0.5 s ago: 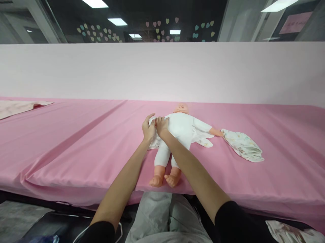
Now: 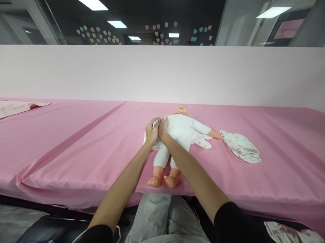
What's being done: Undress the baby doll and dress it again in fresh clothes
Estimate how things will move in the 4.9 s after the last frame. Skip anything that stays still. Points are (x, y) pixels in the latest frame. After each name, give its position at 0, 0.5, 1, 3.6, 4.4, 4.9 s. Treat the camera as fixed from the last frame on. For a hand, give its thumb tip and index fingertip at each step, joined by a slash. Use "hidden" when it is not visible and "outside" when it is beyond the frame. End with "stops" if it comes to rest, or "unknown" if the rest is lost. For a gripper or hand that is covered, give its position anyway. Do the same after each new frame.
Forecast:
white long-sleeved baby shirt: (155, 138) (153, 136) (159, 139) (165, 129) (171, 129) hidden
left hand: (157, 124)/(161, 119) (156, 124)/(161, 121) (158, 128)/(155, 121) (188, 122)/(186, 125) (193, 123)/(195, 116) (191, 121)/(196, 114)
right hand: (158, 131)/(157, 123) (157, 128)/(155, 125) (171, 135)/(177, 127) (186, 126)/(188, 126) (196, 129)/(195, 126) unknown

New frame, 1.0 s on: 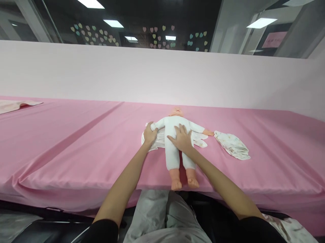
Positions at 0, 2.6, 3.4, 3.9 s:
white long-sleeved baby shirt: (158, 139) (163, 130) (169, 129) hidden
left hand: (156, 128)/(154, 122) (186, 123)/(183, 126) (190, 124)/(191, 117) (188, 122)/(193, 115)
right hand: (169, 135)/(175, 128) (183, 127)/(185, 126) (192, 129)/(192, 126) unknown

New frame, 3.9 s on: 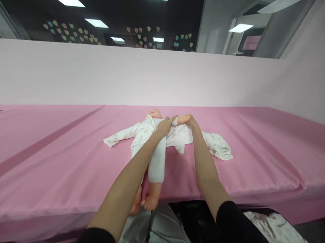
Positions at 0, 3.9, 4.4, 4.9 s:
baby doll: (154, 138) (147, 137) (147, 137) (150, 135)
left hand: (171, 124)/(176, 117) (131, 124)/(135, 122) (154, 135)/(150, 124) (147, 131)/(146, 126)

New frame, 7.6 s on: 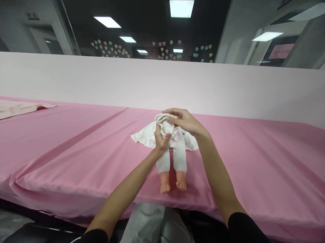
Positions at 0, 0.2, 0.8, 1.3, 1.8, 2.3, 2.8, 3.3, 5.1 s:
white patterned baby pants: (167, 127) (167, 124) (186, 114) (177, 151) (172, 163) (171, 163) (171, 163) (170, 162) (172, 152)
left hand: (166, 131)/(167, 122) (167, 125)/(168, 119) (153, 88)/(151, 79) (163, 111)/(163, 109) (169, 135)/(164, 124) (164, 135)/(165, 128) (165, 131)/(167, 134) (165, 129)/(166, 131) (158, 126)/(163, 129)
right hand: (169, 116)/(164, 111) (166, 117)/(160, 112) (249, 90)/(254, 81) (197, 107)/(196, 104) (169, 131)/(164, 124) (167, 132)/(166, 133) (169, 132)/(165, 130) (165, 136)/(171, 132) (161, 135)/(160, 130)

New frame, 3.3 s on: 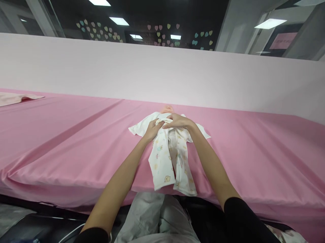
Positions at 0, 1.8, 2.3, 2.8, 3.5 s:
white patterned baby pants: (171, 154) (173, 144) (173, 143) (174, 142) hidden
left hand: (164, 122)/(165, 123) (157, 119)/(162, 122) unknown
right hand: (164, 129)/(170, 125) (160, 127)/(159, 123) (158, 124)/(156, 122) (164, 125)/(158, 120) unknown

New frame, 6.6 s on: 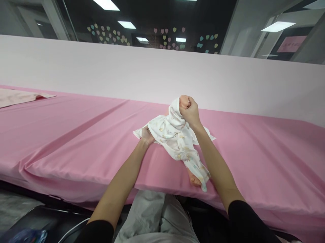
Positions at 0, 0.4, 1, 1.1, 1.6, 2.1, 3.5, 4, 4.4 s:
white patterned baby pants: (177, 138) (179, 141) (182, 149) (181, 148) (180, 148) (178, 151) (183, 153) (182, 152) (179, 152)
left hand: (153, 121)/(161, 120) (160, 128)/(156, 125) (171, 134)/(161, 117) (171, 133)/(162, 118) (166, 129)/(167, 128) (165, 125)/(167, 131) (183, 139)/(180, 140) (177, 135)/(176, 139) (171, 130)/(176, 134)
right hand: (177, 105)/(182, 98) (176, 104)/(183, 100) (165, 128)/(163, 122) (167, 130)/(165, 126) (184, 132)/(180, 133) (180, 144)/(177, 132) (184, 133)/(185, 135) (184, 133)/(185, 133) (179, 150)/(179, 145)

